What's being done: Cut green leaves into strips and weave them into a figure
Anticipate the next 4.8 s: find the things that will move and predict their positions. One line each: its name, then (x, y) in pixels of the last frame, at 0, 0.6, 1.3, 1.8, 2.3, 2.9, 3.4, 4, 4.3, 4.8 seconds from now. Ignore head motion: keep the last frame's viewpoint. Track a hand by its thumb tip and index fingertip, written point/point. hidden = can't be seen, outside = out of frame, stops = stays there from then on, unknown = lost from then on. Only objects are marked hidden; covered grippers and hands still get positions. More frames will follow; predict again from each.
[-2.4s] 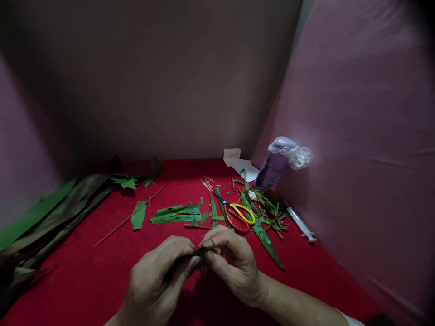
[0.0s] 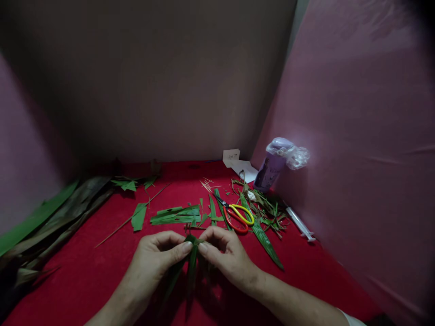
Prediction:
left hand: (194, 244)/(189, 250) (198, 246)/(193, 249) (194, 252)/(197, 260) (194, 252)/(195, 259) (195, 254)/(195, 261) (202, 255)/(213, 242) (201, 252)/(211, 240) (200, 255)/(209, 246) (199, 245)/(198, 258) (195, 241)/(193, 253)
right hand: (198, 244)/(202, 248) (199, 245)/(204, 249) (198, 253)/(197, 251) (202, 249)/(200, 255) (200, 250)/(203, 254) (202, 249)/(202, 254) (201, 249)/(200, 254) (201, 246)/(199, 253) (208, 231)/(203, 237) (210, 233)/(202, 240)

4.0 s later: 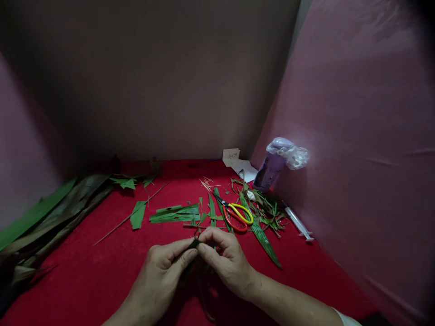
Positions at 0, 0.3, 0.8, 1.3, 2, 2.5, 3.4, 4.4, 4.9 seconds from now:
left hand: (200, 253)/(209, 244) (199, 244)/(198, 257) (195, 240)/(193, 252) (193, 239)/(191, 250) (192, 238)/(188, 248) (192, 236)/(189, 246) (195, 247)/(192, 260) (197, 247)/(193, 260) (197, 250)/(192, 264)
right hand: (201, 245)/(199, 251) (208, 230)/(202, 236) (210, 232)/(201, 239) (201, 241)/(204, 250) (202, 246)/(200, 239) (204, 242)/(197, 241) (203, 243)/(200, 245) (203, 247)/(197, 244) (202, 249)/(200, 252)

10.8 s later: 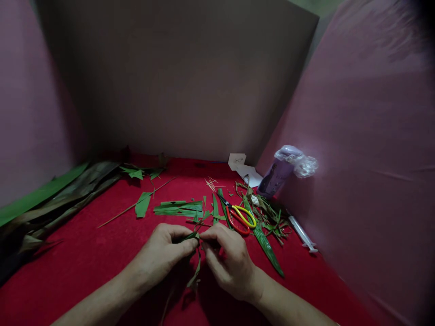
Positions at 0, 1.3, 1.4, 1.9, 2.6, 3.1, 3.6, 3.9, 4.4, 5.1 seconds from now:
partly woven green leaf figure: (194, 244) (181, 230) (180, 230) (176, 227) (171, 220) (179, 229) (191, 241) stops
left hand: (201, 243)/(198, 252) (188, 231)/(182, 242) (187, 230)/(183, 239) (184, 222)/(182, 231) (180, 215)/(176, 223) (187, 226)/(182, 236) (197, 241)/(194, 252) (194, 241)/(193, 253) (194, 243)/(191, 257) (197, 239)/(196, 249)
right hand: (209, 246)/(200, 242) (222, 216)/(221, 222) (224, 215)/(222, 221) (225, 216)/(223, 221) (221, 219)/(219, 225) (213, 226)/(207, 217) (207, 239)/(199, 239) (205, 240)/(198, 242) stops

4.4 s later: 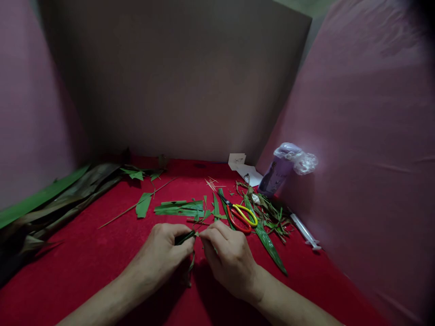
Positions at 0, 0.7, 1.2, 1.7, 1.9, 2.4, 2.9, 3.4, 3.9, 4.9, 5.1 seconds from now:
partly woven green leaf figure: (190, 241) (191, 238) (192, 238) (190, 242) (190, 246) (189, 258) (189, 262) (191, 254) (193, 253) (190, 250) (190, 250)
left hand: (195, 240)/(192, 255) (197, 237)/(197, 247) (200, 238)/(195, 250) (195, 244)/(185, 256) (196, 249)/(184, 258) (193, 260)/(186, 268) (192, 263)/(185, 269) (198, 250)/(191, 259) (198, 252)/(190, 263) (197, 249)/(186, 258) (197, 252)/(186, 261)
right hand: (207, 239)/(199, 241) (207, 237)/(202, 242) (208, 241)/(197, 240) (215, 237)/(204, 231) (211, 242)/(202, 234) (212, 240)/(202, 240) (218, 249)/(205, 252) (210, 249)/(206, 257) (213, 241)/(209, 248) (218, 239)/(205, 243) (214, 241)/(203, 246)

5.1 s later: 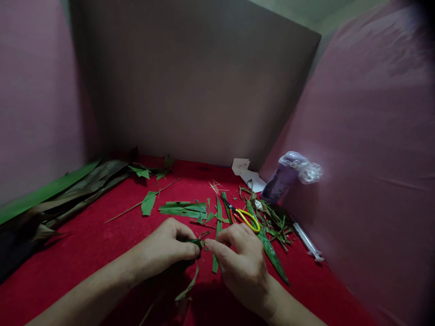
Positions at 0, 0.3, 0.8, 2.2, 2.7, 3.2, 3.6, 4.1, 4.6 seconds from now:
left hand: (201, 252)/(190, 259) (202, 253)/(190, 261) (201, 250)/(189, 258) (199, 259)/(198, 269) (201, 258)/(196, 264) (203, 256)/(192, 264) stops
right hand: (219, 242)/(207, 246) (217, 243)/(207, 249) (219, 238)/(213, 240) (212, 250)/(203, 244) (205, 253)/(200, 248) (205, 239)/(210, 246) (207, 235)/(212, 246) (208, 236)/(213, 249) (212, 233)/(217, 247)

